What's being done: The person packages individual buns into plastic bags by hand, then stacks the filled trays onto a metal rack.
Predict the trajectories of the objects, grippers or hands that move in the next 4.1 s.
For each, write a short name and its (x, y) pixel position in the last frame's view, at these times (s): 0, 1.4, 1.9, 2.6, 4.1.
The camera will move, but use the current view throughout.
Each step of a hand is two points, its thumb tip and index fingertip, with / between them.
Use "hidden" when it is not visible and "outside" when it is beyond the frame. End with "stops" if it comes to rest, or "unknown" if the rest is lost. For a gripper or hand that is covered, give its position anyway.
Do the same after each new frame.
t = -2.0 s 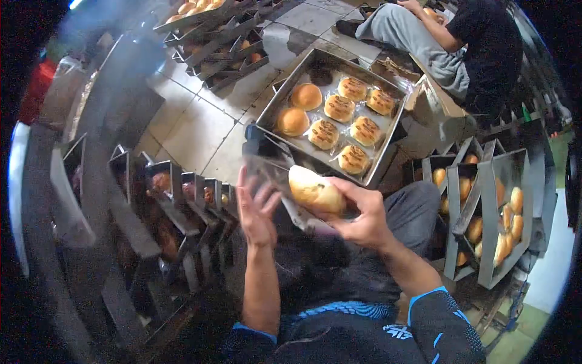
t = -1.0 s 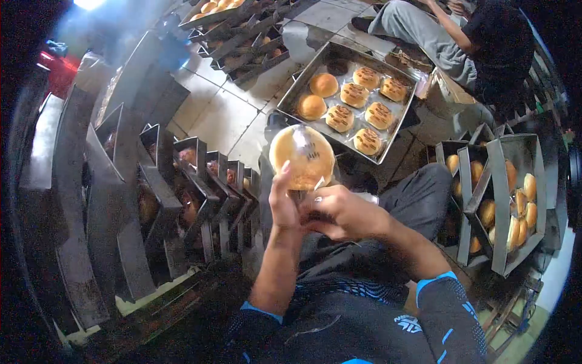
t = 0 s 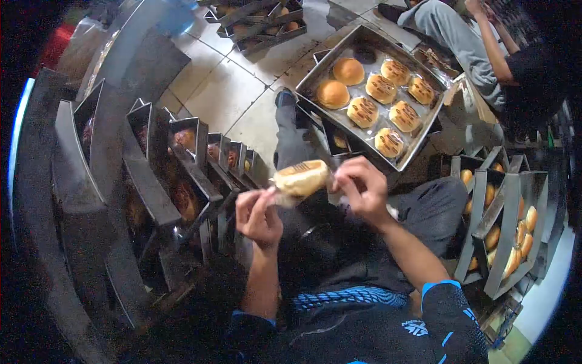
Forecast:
round golden bun: (301, 177) (366, 50) stops
round golden bun: (348, 71) (348, 71) (348, 71) (346, 70) (346, 202)
clear plastic bag: (301, 180) (366, 50) stops
clear plastic bag: hidden hidden (383, 209) (292, 131) (348, 209)
pack of plastic bags: (387, 211) (370, 208) (376, 211) (366, 205) (366, 205)
left hand: (274, 196)/(269, 188) (364, 197)/(361, 186) (383, 210)/(381, 198) (270, 140)/(274, 143) (339, 233)/(333, 185)
right hand: (337, 180)/(339, 177) (386, 70)/(385, 66) (397, 205)/(393, 200) (344, 64)/(355, 57) (356, 250)/(338, 224)

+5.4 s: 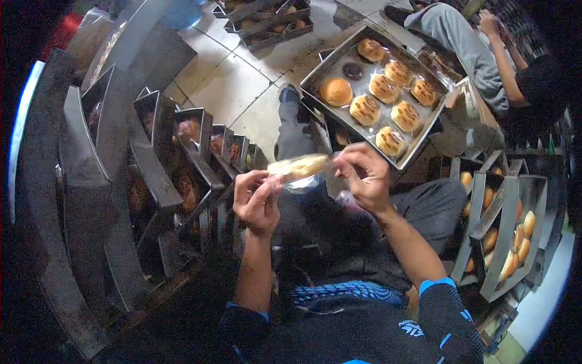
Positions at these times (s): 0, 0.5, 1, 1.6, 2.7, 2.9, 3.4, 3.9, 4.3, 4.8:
round golden bun: (299, 167) (309, 170) (291, 197) (360, 68) stops
round golden bun: (336, 91) (336, 91) (336, 91) (336, 91) (336, 91) (336, 91) (351, 89) (356, 177) (362, 184) (340, 178)
clear plastic bag: (301, 169) (310, 171) (289, 198) (360, 68) stops
clear plastic bag: hidden hidden hidden hidden (309, 141) (305, 150) (312, 128) (356, 154) (371, 193) (345, 192)
pack of plastic bags: (349, 198) (349, 198) (349, 198) (379, 206) (367, 207) stops
left hand: (280, 182)/(276, 177) (267, 174)/(271, 173) (259, 179)/(265, 185) (364, 205)/(370, 194) (281, 139)/(281, 136) (275, 131)/(283, 138) (280, 126)/(285, 129) (305, 161)/(339, 133) (368, 234)/(343, 165) (326, 178)/(336, 152)
right hand: (340, 165)/(340, 162) (339, 141)/(339, 156) (308, 198)/(302, 167) (378, 161)/(383, 167) (390, 118)/(382, 121) (345, 79)/(352, 73) (349, 87)/(354, 82) (366, 231)/(362, 201) (369, 250)/(364, 227) (347, 265)/(344, 258)

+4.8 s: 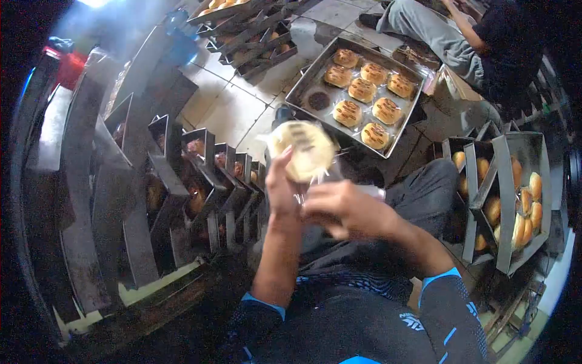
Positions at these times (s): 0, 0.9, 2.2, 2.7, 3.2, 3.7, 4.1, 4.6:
round golden bun: (302, 152) (296, 179) (281, 159) (284, 202) (318, 103) (317, 85) hidden hidden
clear plastic bag: (303, 158) (293, 175) (275, 154) (281, 196) (316, 101) (316, 84) hidden hidden
pack of plastic bags: (368, 194) (368, 194) (368, 194) (368, 194) (368, 194) (368, 194) (368, 194) (356, 198)
metal baking tray of buns: (356, 96) (356, 96) (356, 96) (356, 96) (356, 96) (360, 90) (371, 25) outside
left hand: (285, 149)/(296, 133) (271, 174)/(271, 172) (264, 155)/(262, 157) (254, 213)/(256, 216) (277, 170)/(275, 174) (279, 172)/(277, 177) (344, 181)/(322, 157) (353, 190)/(354, 196)
right hand: (318, 224)/(311, 215) (315, 186)/(313, 170) (279, 136)/(286, 140) (315, 176)/(320, 177) (334, 94)/(342, 95) (385, 135)/(381, 132) (503, 94)/(475, 77) unknown

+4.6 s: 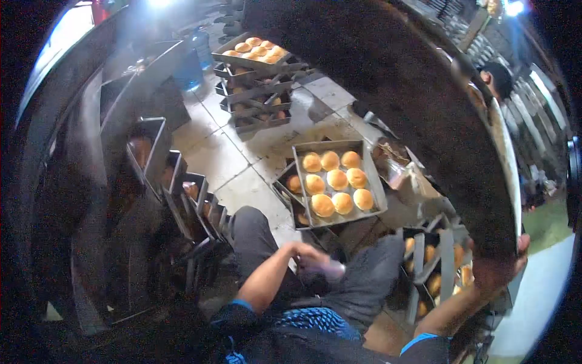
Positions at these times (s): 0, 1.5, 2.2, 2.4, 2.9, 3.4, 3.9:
pack of plastic bags: (322, 268) hidden hidden hidden hidden (330, 295) (355, 194)
white plastic bucket: hidden hidden hidden (347, 333) (323, 341) (351, 308) (372, 225)
left hand: (320, 262)/(318, 266) (215, 314)/(214, 316) (209, 316)/(211, 321) (213, 311)/(212, 310) (191, 321)/(192, 322) (185, 325)/(185, 324) (232, 295)/(230, 293)

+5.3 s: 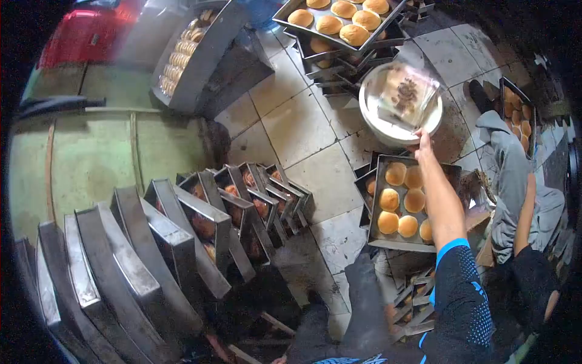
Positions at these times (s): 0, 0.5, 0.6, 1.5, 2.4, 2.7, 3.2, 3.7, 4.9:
pack of plastic bags: (405, 93) (389, 92) stops
metal baking tray of buns: hidden hidden hidden hidden hidden hidden (146, 359) (116, 356) hidden
tall stack of metal trays: (164, 250) (164, 250) (164, 250) (164, 250) (164, 250) (164, 250) (192, 270) (173, 300) (175, 335)
left hand: (285, 358)/(289, 358) (284, 299)/(287, 298) (289, 288)/(290, 286) (288, 90)/(292, 95) (327, 64)/(323, 58) (241, 150)/(253, 151) (168, 200)/(183, 210) (109, 196)/(135, 205) (110, 322)/(138, 317)
right hand: (415, 130)/(414, 131) (400, 134)/(411, 118) (409, 139)/(423, 125) (391, 226)/(391, 227) (204, 151)/(209, 151) (156, 158)/(160, 158) (112, 231)/(121, 235) (111, 242)/(125, 247) (125, 258)/(136, 257)

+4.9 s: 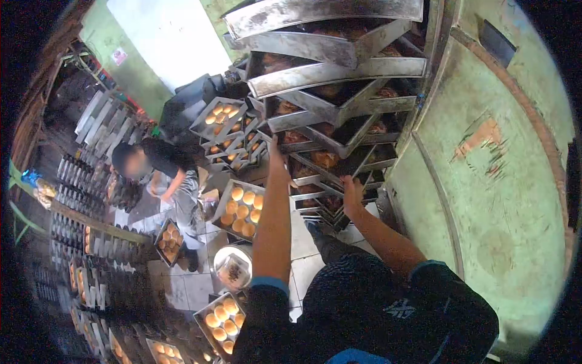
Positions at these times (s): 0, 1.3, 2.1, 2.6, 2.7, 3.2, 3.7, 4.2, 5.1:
metal baking tray of buns: (323, 14) hidden (326, 17) (283, 3) outside hidden hidden hidden hidden
tall stack of metal trays: (327, 114) (332, 125) (326, 106) (297, 72) (291, 69) (278, 67) (276, 63) (262, 45) (258, 36)
left hand: (280, 136)/(285, 146) (350, 205)/(341, 203) (338, 194)/(326, 193) (297, 140)/(295, 145) (287, 129)/(286, 134) (319, 234)/(322, 238) (276, 139)/(273, 141) (265, 97)/(266, 101) (263, 91)/(266, 94)
right hand: (346, 176)/(342, 179) (400, 150)/(395, 150) (391, 162)/(382, 167) (348, 117)/(343, 125) (337, 108)/(333, 114) (306, 73)/(303, 80) (294, 56)/(292, 62) (292, 67)/(296, 66) (277, 47)/(278, 50)

